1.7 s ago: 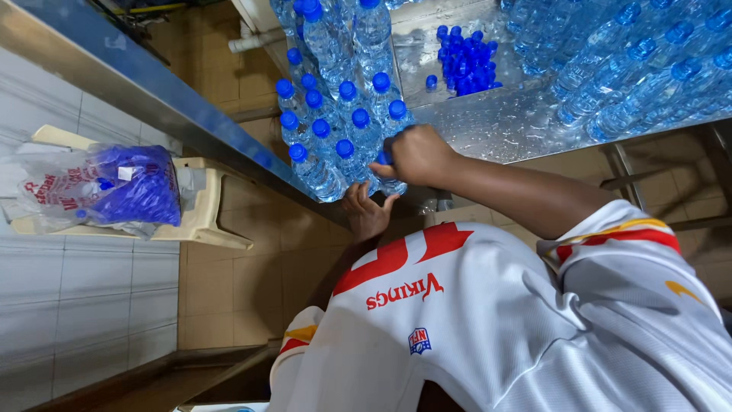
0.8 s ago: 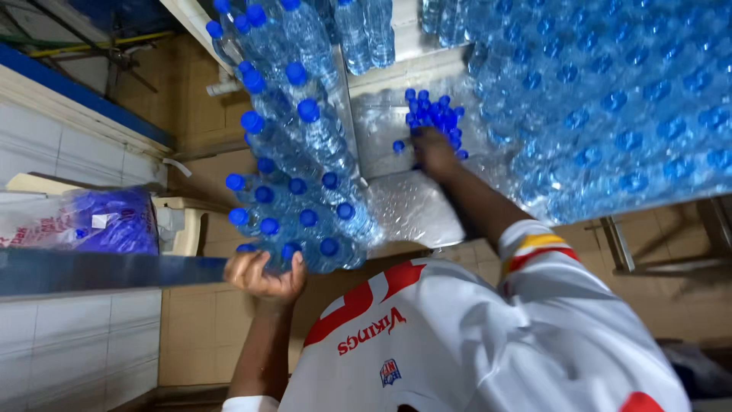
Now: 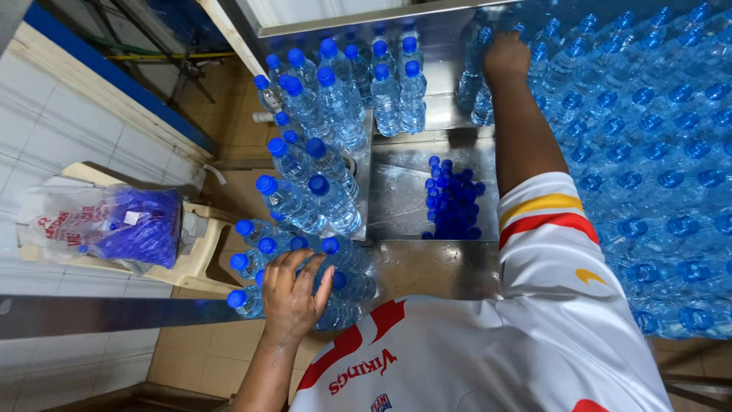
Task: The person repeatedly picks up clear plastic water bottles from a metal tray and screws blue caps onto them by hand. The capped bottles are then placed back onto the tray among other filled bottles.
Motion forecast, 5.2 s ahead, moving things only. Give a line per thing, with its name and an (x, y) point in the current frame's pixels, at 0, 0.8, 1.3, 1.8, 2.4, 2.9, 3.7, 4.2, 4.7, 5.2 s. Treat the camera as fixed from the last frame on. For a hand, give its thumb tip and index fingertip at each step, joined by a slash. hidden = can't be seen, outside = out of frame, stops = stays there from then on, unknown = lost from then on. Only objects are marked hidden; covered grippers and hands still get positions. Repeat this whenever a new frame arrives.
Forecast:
clear plastic water bottle: (487, 89) (364, 267) (322, 278) (333, 278) (459, 98) (439, 65) stops
clear plastic water bottle: (470, 71) (470, 71) (470, 71) (470, 71) (470, 71) (470, 71) (468, 68) (469, 81) (406, 224) (366, 256)
blue bottle cap: hidden (449, 249) (414, 243) (406, 225) (471, 74) (441, 36) (441, 29) stops
left hand: (332, 267)/(322, 256) (310, 273)/(306, 229) (256, 274)/(267, 256) (324, 306)/(288, 279) (377, 273)/(358, 222) (370, 247)/(363, 213) (370, 242)/(366, 207) (367, 255)/(360, 220) (318, 228)/(336, 197) (295, 237)/(309, 242)
right hand: (497, 48)/(503, 39) (456, 224)/(439, 224) (426, 224)/(410, 226) (412, 204)/(401, 228) (435, 110)/(468, 94) (442, 86)/(451, 65) (473, 16)/outside (473, 40)/(479, 33) (495, 173)/(482, 154) (429, 249)/(439, 229)

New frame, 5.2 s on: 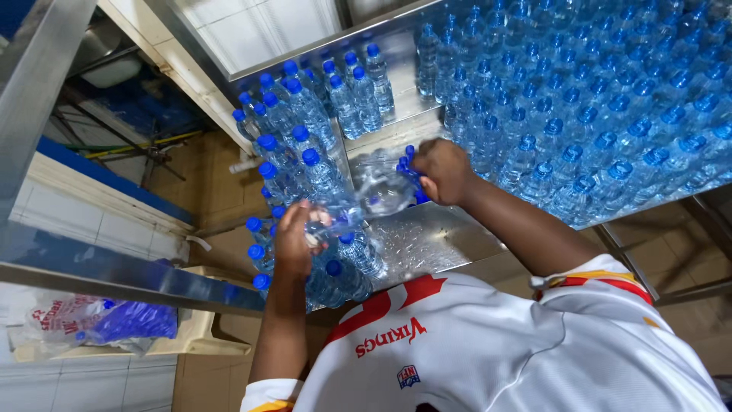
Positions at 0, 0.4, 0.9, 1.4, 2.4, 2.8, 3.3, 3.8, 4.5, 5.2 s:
clear plastic water bottle: (366, 199) (350, 213) (368, 164) (410, 82) (400, 68) stops
clear plastic water bottle: hidden hidden hidden hidden (429, 55) (427, 69) (420, 26) (370, 184) (369, 191) (353, 192)
blue bottle cap: hidden (403, 198) (418, 111) (413, 59) (396, 40) stops
blue bottle cap: hidden hidden hidden hidden hidden hidden hidden hidden (431, 169) (403, 151)
left hand: (305, 201)/(316, 209) (284, 207)/(295, 216) (346, 197)/(319, 181) (371, 223)/(375, 201) (374, 208)/(373, 185) (372, 211)/(366, 185) (368, 226)/(361, 195) (300, 191)/(339, 185) (310, 199)/(323, 205) (298, 205)/(315, 207)
right hand: (413, 183)/(417, 174) (409, 196)/(411, 186) (399, 186)/(381, 181) (399, 102)/(423, 83) (420, 38)/(421, 34) (423, 33)/(424, 20) outside (421, 139)/(399, 126) (413, 173)/(401, 133) (405, 162)/(386, 133)

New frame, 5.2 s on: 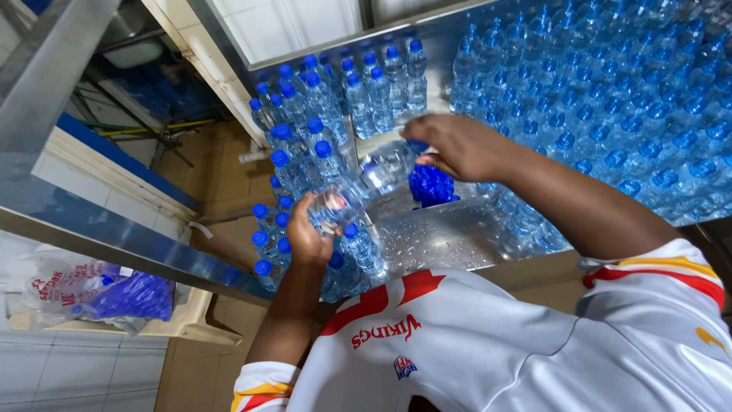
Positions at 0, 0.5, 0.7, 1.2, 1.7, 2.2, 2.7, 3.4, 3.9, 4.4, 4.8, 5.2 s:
clear plastic water bottle: (364, 185) (367, 181) (373, 192) (394, 112) (445, 36) (440, 67) stops
clear plastic water bottle: hidden hidden hidden hidden hidden hidden (465, 76) (466, 72) (458, 82) (449, 91) (401, 159) (404, 205)
blue bottle cap: (419, 145) (425, 149) (434, 168) (440, 43) outside (441, 34) stops
blue bottle cap: hidden hidden hidden hidden hidden hidden hidden (473, 29) (470, 51) (466, 83) (461, 122) (467, 189)
left hand: (308, 195)/(324, 198) (300, 189)/(314, 188) (315, 184)/(328, 194) (391, 186)/(343, 133) (377, 234)/(372, 189) (375, 228)/(378, 187) (384, 226)/(381, 190) (382, 214)/(382, 189) (384, 216)/(384, 188) (382, 221)/(378, 195) (334, 180)/(350, 173) (387, 224)/(363, 197)
right hand: (417, 159)/(401, 130) (416, 116)/(419, 137) (436, 171)/(439, 154) (434, 52)/(436, 67) (442, 0)/outside (443, 50)/(445, 37) (410, 164)/(411, 164) (474, 15)/(474, 17) (464, 44)/(463, 33) (438, 66)/(439, 60) (440, 127)/(443, 124) (472, 163)/(452, 159)

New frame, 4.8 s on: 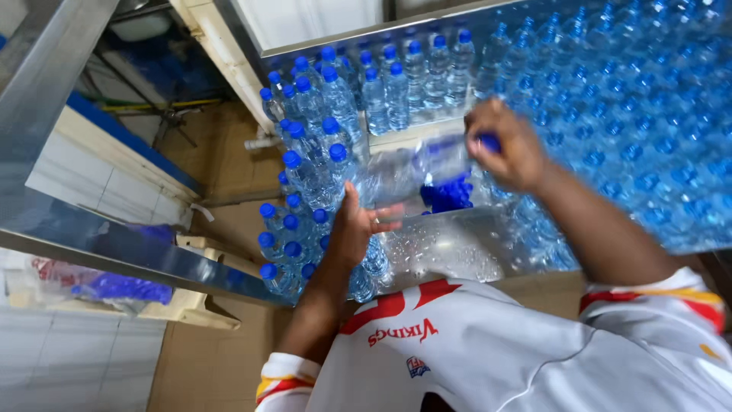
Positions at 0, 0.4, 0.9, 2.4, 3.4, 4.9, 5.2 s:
clear plastic water bottle: (417, 168) (417, 217) (381, 212) (434, 99) hidden (418, 99) (418, 99)
clear plastic water bottle: hidden hidden hidden hidden hidden (413, 223) (383, 224)
blue bottle cap: (488, 142) (494, 217) (457, 205) (441, 72) hidden (419, 70) (419, 70)
blue bottle cap: hidden hidden hidden hidden hidden (489, 222) (450, 209)
left hand: (348, 189)/(365, 182) (401, 241)/(377, 210) (338, 215)/(339, 206) (398, 247)/(390, 209) (404, 258)/(398, 219) (356, 229)/(354, 206) (341, 221)/(341, 213)
right hand: (465, 145)/(468, 141) (494, 185)/(474, 178) (451, 190)/(441, 184) (419, 116)/(448, 96) (436, 172)/(435, 161) (482, 194)/(467, 178) (442, 175)/(433, 188)

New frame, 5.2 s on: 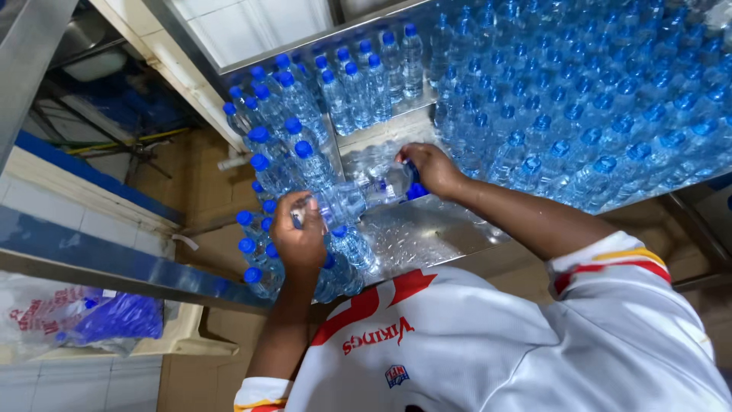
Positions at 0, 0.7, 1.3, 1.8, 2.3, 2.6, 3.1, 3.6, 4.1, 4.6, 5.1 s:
clear plastic water bottle: (355, 198) (381, 133) (401, 73) (399, 84) stops
clear plastic water bottle: hidden hidden hidden hidden (502, 183) (507, 197) (394, 196) (386, 202) (370, 185) (389, 112) (421, 77)
blue bottle cap: (412, 172) (417, 72) (399, 49) (396, 55) stops
blue bottle cap: hidden hidden hidden hidden hidden hidden hidden (439, 178) (425, 151) (425, 45) (422, 46)
left hand: (315, 202)/(315, 197) (375, 195)/(326, 165) (378, 222)/(366, 179) (379, 219)/(370, 179) (396, 236)/(390, 194) (401, 244)/(397, 199) (356, 206)/(358, 196) (326, 205)/(331, 209) (325, 199)/(326, 197) (387, 197)/(339, 145) (368, 236)/(348, 183)
right hand: (406, 150)/(400, 164) (395, 167)/(379, 158) (393, 105)/(411, 78) (406, 154)/(405, 153) (492, 157)/(512, 147) (512, 176)/(519, 173) (455, 163)/(439, 159) (431, 164)/(428, 152) (430, 143)/(426, 160) (379, 150)/(374, 135) (410, 99)/(431, 84)

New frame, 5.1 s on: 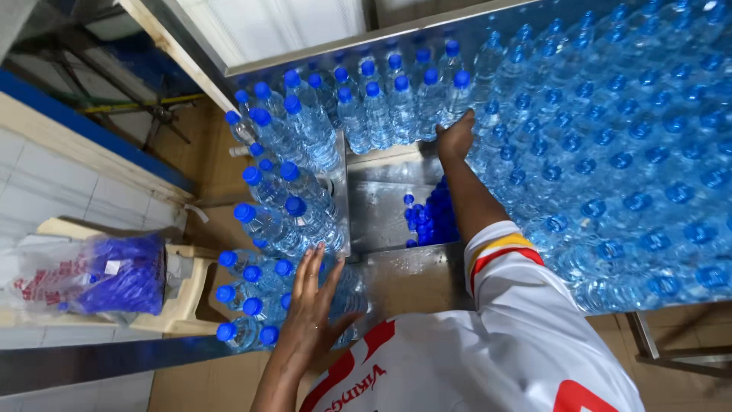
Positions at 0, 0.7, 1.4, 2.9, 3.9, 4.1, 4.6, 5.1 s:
clear plastic water bottle: hidden hidden hidden (535, 255) (428, 282) (401, 264) (384, 264) (402, 169)
blue bottle cap: hidden hidden hidden hidden hidden (467, 240) (444, 233) (427, 125)
left hand: (358, 314)/(343, 255) (356, 309)/(347, 261) (350, 334)/(341, 289) (493, 314)/(482, 278) (369, 267)/(378, 277) (370, 279)/(354, 261) (369, 300)/(341, 273) (367, 281)/(347, 240)
right hand: (439, 125)/(466, 111) (449, 119)/(474, 109) (404, 228)/(407, 215) (531, 229)/(533, 221) (493, 271)/(464, 258) (472, 213)/(449, 216) (443, 212)/(439, 228) (384, 195)/(397, 186)

